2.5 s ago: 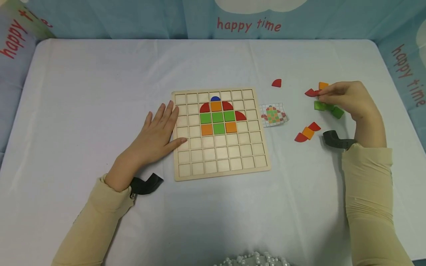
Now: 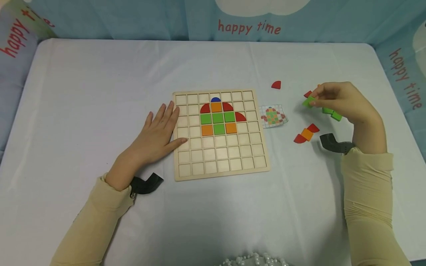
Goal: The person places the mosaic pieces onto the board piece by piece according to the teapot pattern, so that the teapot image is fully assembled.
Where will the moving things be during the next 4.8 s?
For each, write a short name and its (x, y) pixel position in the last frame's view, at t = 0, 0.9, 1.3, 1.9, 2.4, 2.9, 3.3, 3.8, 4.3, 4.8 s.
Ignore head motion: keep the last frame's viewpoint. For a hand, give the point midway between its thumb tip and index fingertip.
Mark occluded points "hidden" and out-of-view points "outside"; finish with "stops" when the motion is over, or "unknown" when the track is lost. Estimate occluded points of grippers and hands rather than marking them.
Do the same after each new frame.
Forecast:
green square tile: (308, 102) (281, 106) (249, 111) (214, 134) (210, 141) stops
right hand: (309, 102) (283, 104) (247, 108) (210, 131) (207, 139) (207, 139) (207, 139) (231, 130) (294, 127) (306, 130)

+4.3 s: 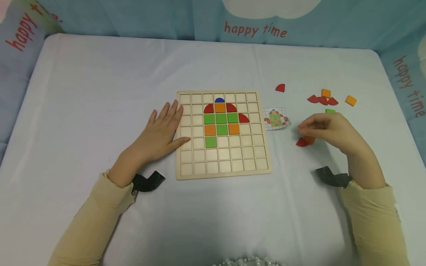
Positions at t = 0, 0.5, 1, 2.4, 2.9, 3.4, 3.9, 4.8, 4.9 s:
orange square tile: (310, 140) (310, 140) (308, 139) (304, 152) (302, 140) (271, 136) (227, 139) stops
right hand: (297, 131) (310, 134) (308, 139) (300, 157) (297, 145) (267, 139) (227, 140) (222, 137) (222, 138)

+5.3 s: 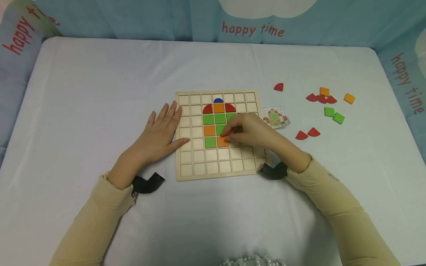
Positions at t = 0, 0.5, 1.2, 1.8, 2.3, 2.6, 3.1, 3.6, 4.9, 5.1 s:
green square tile: (339, 117) (339, 117) (339, 117) (339, 117) (339, 117) (339, 117) (338, 117) (338, 118) (339, 111) (336, 106)
right hand: (220, 139) (241, 122) (295, 107) (314, 108) (325, 106) (328, 109) (335, 111) (338, 113) (336, 111) (334, 107)

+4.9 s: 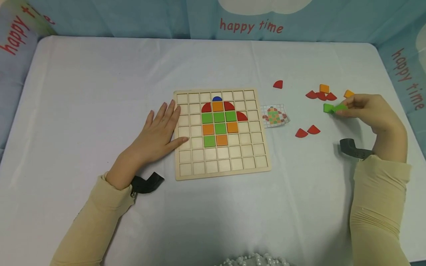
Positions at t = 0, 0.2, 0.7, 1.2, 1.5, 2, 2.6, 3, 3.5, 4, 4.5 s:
green square tile: (339, 108) (336, 104) (308, 104) (259, 121) (238, 134) (234, 140) stops
orange square tile: (324, 89) (324, 89) (324, 89) (324, 89) (324, 89) (324, 89) (324, 89) (324, 89) (325, 89) (324, 86) (275, 91)
right hand: (336, 108) (334, 105) (309, 104) (258, 120) (239, 133) (233, 138) (273, 96) (319, 76) (322, 85) (316, 84) (274, 88)

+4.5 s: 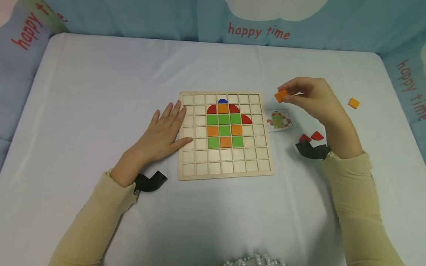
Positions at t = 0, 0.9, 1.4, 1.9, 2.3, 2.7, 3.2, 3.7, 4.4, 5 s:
orange square tile: (281, 95) (226, 149) (215, 154) stops
green square tile: (333, 116) (333, 116) (333, 116) (333, 116) (332, 116) (332, 116) (331, 116) (331, 116) (328, 112) (311, 112)
right hand: (280, 93) (223, 148) (212, 154) (217, 148) (284, 112) (326, 114) (331, 114) (331, 116) (328, 113) (311, 112)

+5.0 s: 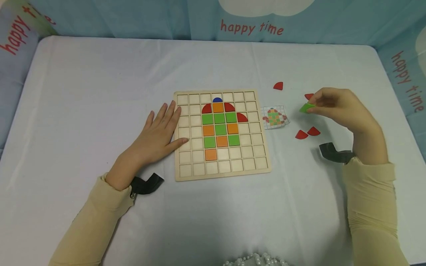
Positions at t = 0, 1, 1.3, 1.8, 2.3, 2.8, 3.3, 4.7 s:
green square tile: (307, 108) (252, 135) (240, 142) (224, 150) stops
right hand: (307, 108) (252, 135) (238, 142) (222, 151) (221, 152) (268, 99) (333, 81) (344, 95)

